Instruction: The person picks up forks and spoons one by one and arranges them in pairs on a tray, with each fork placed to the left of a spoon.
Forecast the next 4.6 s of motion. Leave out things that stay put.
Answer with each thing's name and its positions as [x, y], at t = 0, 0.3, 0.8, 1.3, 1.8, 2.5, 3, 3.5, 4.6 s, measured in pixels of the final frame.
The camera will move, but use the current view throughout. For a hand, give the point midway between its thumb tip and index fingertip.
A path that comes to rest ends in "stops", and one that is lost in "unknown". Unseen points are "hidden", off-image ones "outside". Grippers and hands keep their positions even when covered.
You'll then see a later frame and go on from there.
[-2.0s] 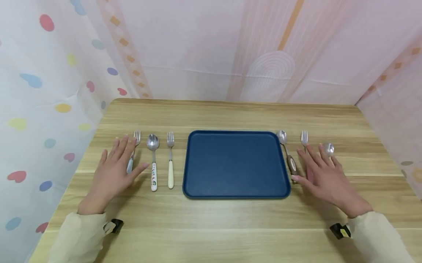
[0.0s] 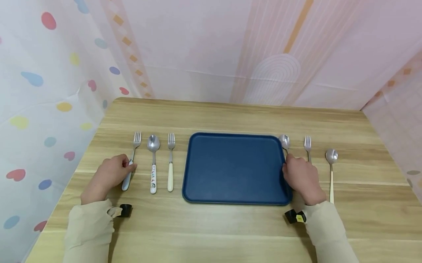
dark blue tray: [237, 168] [236, 167] [228, 167] stops
fork with light blue handle: [133, 160] [133, 160] [133, 160] [132, 160] [132, 160] [143, 154] [167, 152] [185, 158] [190, 163]
left hand: [124, 167] [124, 167] [124, 166] [124, 166] [123, 167] [135, 160] [158, 158] [174, 163] [182, 169]
right hand: [277, 165] [275, 165] [267, 166] [264, 165] stops

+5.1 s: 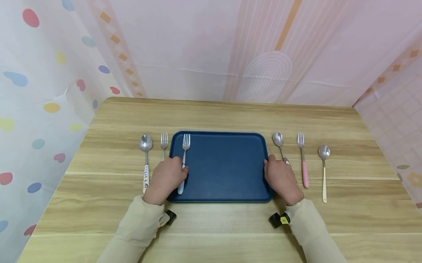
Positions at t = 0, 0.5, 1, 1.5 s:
left hand: [175, 170] [176, 171] [163, 163] [140, 159]

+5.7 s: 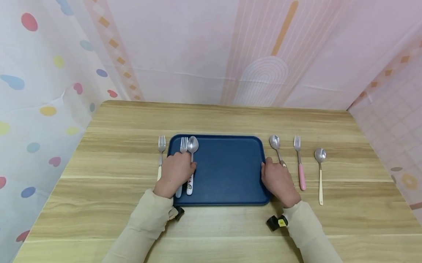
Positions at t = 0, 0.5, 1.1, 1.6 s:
left hand: [182, 167] [183, 167] [182, 165] [165, 158]

